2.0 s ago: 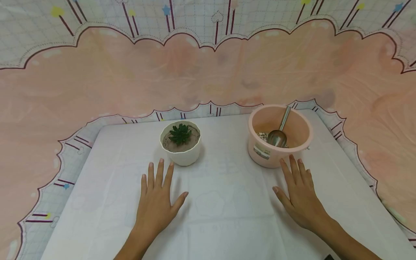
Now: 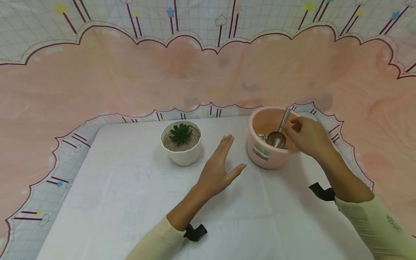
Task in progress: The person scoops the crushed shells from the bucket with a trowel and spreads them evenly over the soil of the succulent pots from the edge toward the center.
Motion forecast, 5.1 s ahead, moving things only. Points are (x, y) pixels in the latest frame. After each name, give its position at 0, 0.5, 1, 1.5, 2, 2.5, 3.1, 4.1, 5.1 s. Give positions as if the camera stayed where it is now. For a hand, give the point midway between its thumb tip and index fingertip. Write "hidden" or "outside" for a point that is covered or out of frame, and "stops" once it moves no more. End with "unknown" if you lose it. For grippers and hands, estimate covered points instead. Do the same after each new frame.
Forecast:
metal scoop trowel: (278, 136) (278, 136) (278, 137) (279, 141) (286, 120) (282, 129) (277, 131) (275, 130) (272, 130)
left hand: (234, 151) (247, 140) (253, 136) stops
right hand: (282, 123) (280, 125) (277, 124) (275, 127) (289, 108) (282, 120) (276, 120) (278, 118) (276, 116)

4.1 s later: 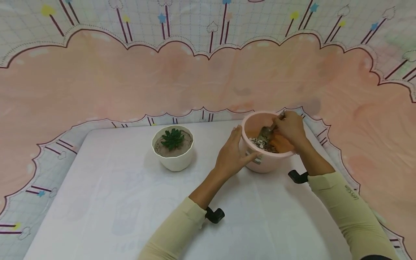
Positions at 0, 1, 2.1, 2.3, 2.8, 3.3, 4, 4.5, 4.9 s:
metal scoop trowel: (267, 132) (264, 133) (259, 136) (259, 137) (261, 143) (261, 143) (261, 142) (261, 140) (263, 137)
right hand: (269, 121) (267, 119) (261, 125) (261, 127) (260, 132) (259, 132) (261, 129) (264, 126) (268, 122)

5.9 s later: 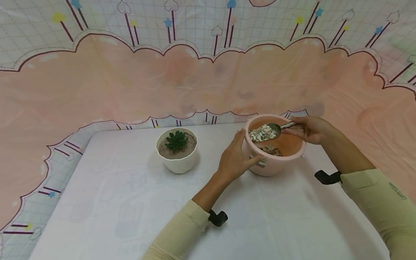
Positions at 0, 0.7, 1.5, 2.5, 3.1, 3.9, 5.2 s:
metal scoop trowel: (268, 131) (276, 126) (281, 125) (260, 117) (233, 120) (214, 126) (209, 131)
left hand: (249, 143) (249, 143) (249, 143) (223, 132) (188, 134) (169, 147) (168, 148)
right hand: (284, 119) (295, 119) (300, 120) (280, 111) (251, 112) (231, 115) (226, 115)

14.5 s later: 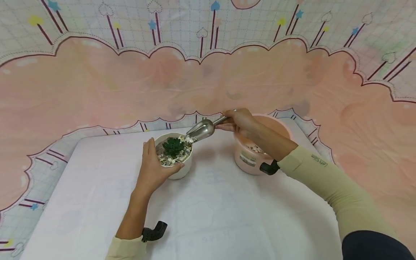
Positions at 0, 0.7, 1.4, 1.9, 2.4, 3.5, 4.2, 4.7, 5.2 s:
metal scoop trowel: (203, 130) (201, 128) (198, 128) (206, 124) (246, 114) (253, 129) (258, 136) (267, 142) (268, 145)
left hand: (163, 150) (163, 151) (163, 151) (166, 149) (185, 144) (231, 145) (241, 142) stops
right hand: (217, 113) (216, 113) (213, 112) (224, 108) (264, 96) (249, 116) (249, 126) (259, 127) (262, 131)

